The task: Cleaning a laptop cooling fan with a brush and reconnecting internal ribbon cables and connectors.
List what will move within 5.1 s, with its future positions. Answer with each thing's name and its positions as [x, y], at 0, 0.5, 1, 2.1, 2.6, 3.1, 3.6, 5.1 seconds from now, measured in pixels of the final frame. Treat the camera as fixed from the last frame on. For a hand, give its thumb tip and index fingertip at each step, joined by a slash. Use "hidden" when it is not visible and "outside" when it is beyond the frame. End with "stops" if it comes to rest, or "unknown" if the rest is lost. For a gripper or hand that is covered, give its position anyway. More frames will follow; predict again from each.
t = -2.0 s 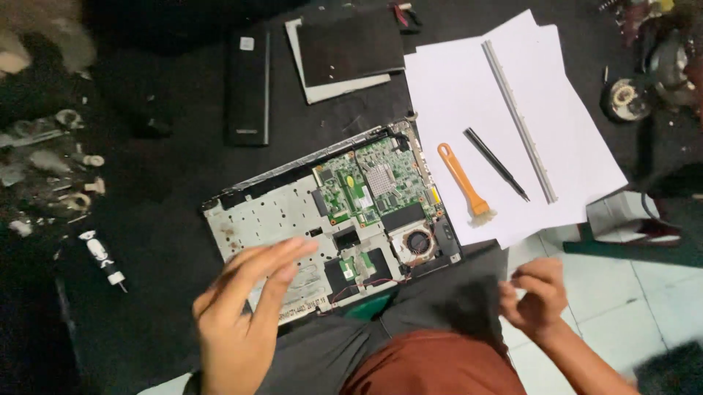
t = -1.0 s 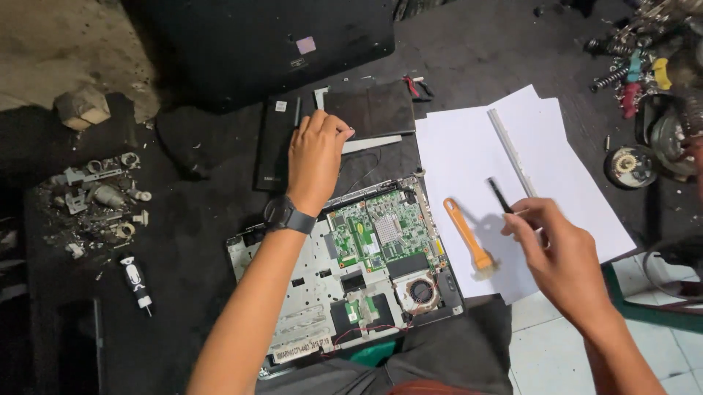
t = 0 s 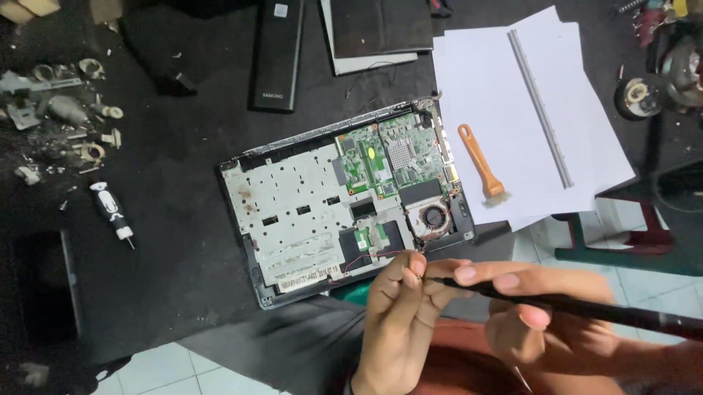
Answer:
black precision screwdriver: [577, 306] [566, 299] [530, 298] [502, 225] [486, 228] [486, 242] [485, 243] [484, 318]
left hand: [410, 269]/[427, 276] [416, 268]/[429, 277] [415, 247]/[435, 251] [421, 225]/[418, 200] [421, 224]/[414, 201] [420, 224]/[415, 202] [420, 224]/[415, 201] [421, 192]/[413, 163]
right hand: [522, 315]/[503, 284] [514, 307]/[501, 275] [515, 328]/[480, 264] [486, 227]/[535, 217] [487, 238]/[513, 222] [469, 243]/[510, 243] [479, 239]/[508, 236] [478, 314]/[455, 288]

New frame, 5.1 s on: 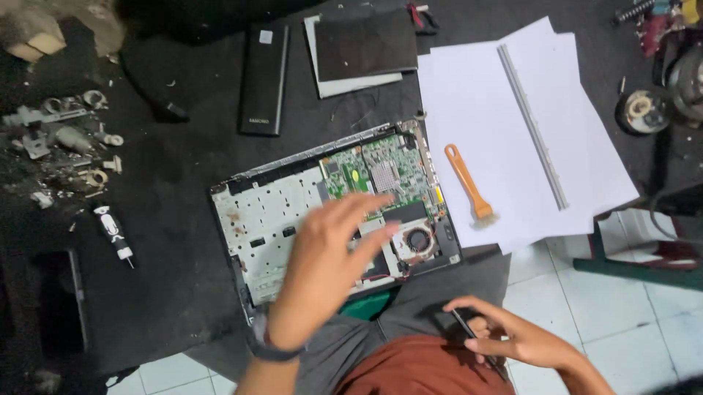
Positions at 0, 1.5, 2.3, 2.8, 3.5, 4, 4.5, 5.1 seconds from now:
black precision screwdriver: [475, 340] [516, 355] [508, 352] [541, 284] [440, 257] [432, 262] [429, 276] [430, 275]
left hand: [390, 223]/[388, 190] [367, 323]/[385, 327] [387, 302]/[399, 304] [358, 272]/[373, 244] [389, 244]/[386, 222] [388, 244]/[386, 223] [374, 249]/[374, 227] [464, 360]/[480, 339]
right hand: [465, 337]/[444, 308] outside/[434, 358] outside/[437, 326] [472, 286]/[528, 275] [417, 271]/[436, 266] [403, 284]/[416, 280] [396, 286]/[412, 294] [413, 290]/[403, 277]

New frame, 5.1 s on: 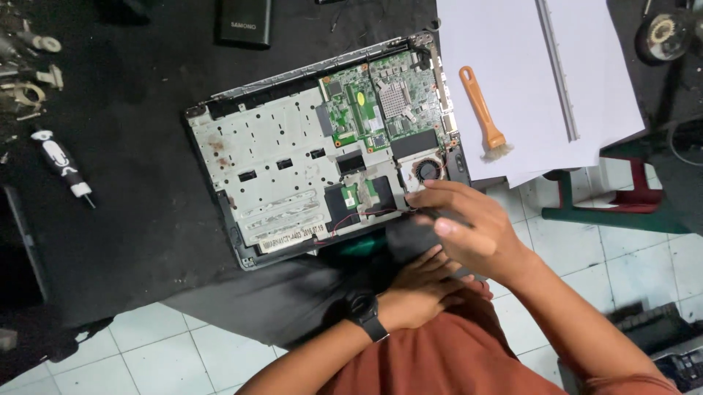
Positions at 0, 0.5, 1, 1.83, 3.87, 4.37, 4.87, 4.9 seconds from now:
black precision screwdriver: [436, 215] [437, 218] [432, 216] [434, 204] [508, 96] stops
left hand: [462, 298]/[477, 279] [479, 305]/[486, 302] [491, 309]/[486, 293] [500, 365]/[478, 341] unknown
right hand: [432, 224]/[423, 209] [445, 222]/[416, 205] [422, 222]/[448, 230] [422, 213]/[459, 215] [465, 221]/[472, 227] [461, 222]/[458, 225] [469, 235]/[477, 229] [455, 195]/[462, 190]

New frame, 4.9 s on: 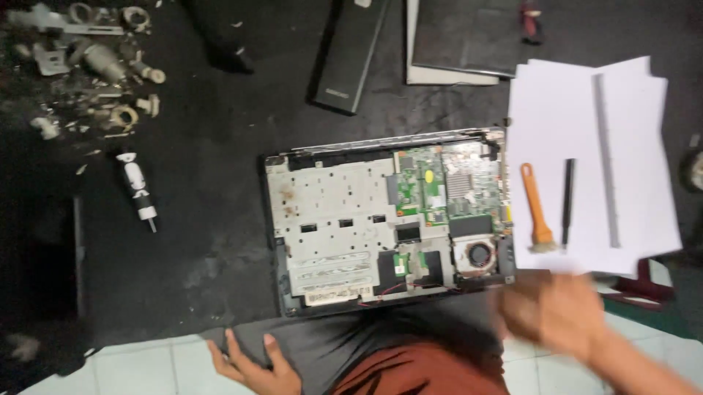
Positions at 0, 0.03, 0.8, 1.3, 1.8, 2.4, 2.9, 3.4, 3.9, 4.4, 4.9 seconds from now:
small wireless card with thin antenna wires: hidden hidden [355, 224] [398, 203] [396, 211] [394, 213] [392, 215] [393, 212] [394, 210] stops
right hand: [502, 312]/[511, 308] [498, 273]/[506, 270] [489, 222]/[480, 229] [462, 221]/[457, 218] [462, 228]/[457, 222] [465, 225]/[461, 226] [457, 226]/[458, 226] stops

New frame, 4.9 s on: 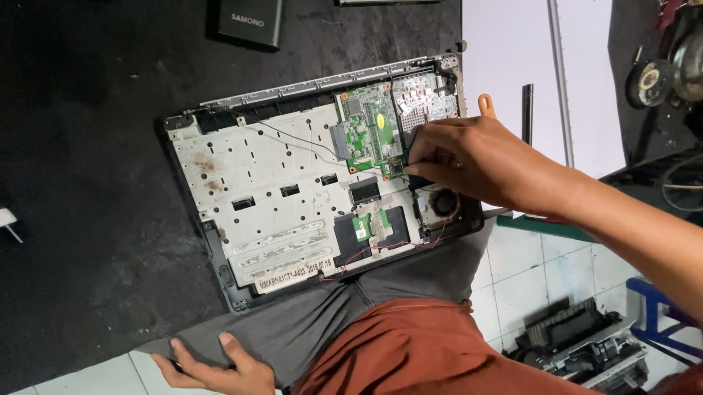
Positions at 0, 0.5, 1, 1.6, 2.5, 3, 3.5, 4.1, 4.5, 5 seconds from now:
small wireless card with thin antenna wires: [341, 160] [354, 156] [360, 147] [340, 155] [348, 150] [352, 129] [349, 118] [403, 128] [417, 137] [355, 131]
right hand: [417, 173]/[420, 172] [451, 175]/[453, 161] [460, 153]/[457, 148] [406, 121]/[416, 104] [405, 107]/[408, 92] [416, 106]/[422, 83] [440, 100]/[432, 93] [462, 111]/[452, 96] [469, 127]/[463, 108] [515, 210]/[520, 196]

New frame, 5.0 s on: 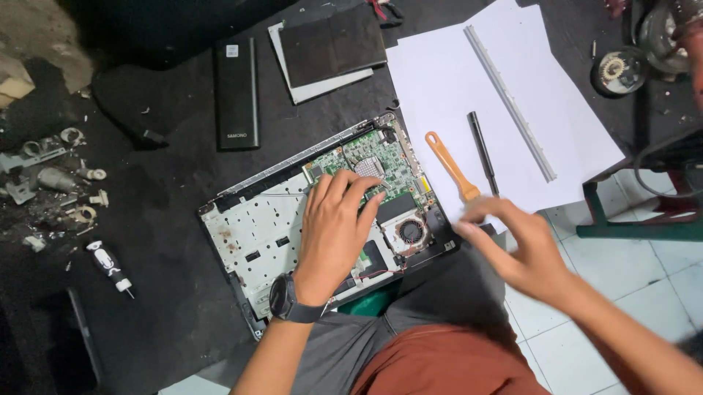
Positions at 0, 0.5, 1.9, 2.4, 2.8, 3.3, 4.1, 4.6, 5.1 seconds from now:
flat black laptop battery with red wires: [333, 46] [333, 46] [292, 66] [275, 279] [278, 278] [276, 269] [284, 274] [289, 275] [287, 269]
small wireless card with thin antenna wires: [308, 193] hidden hidden [294, 202] stops
left hand: [380, 196]/[377, 186] [349, 177]/[348, 158] [247, 46]/[250, 66] [237, 264]/[251, 259] [250, 258]/[263, 255] [244, 248]/[253, 246] [260, 249]/[262, 246] [266, 254]/[266, 241] [257, 251]/[261, 244]
right hand: [464, 230]/[463, 217] [457, 265]/[457, 263] [456, 265]/[456, 265] [460, 259]/[458, 260] [463, 260]/[460, 260] [459, 258]/[461, 262] [461, 259]/[461, 261] [459, 270]/[461, 273] [340, 238]/[336, 228]

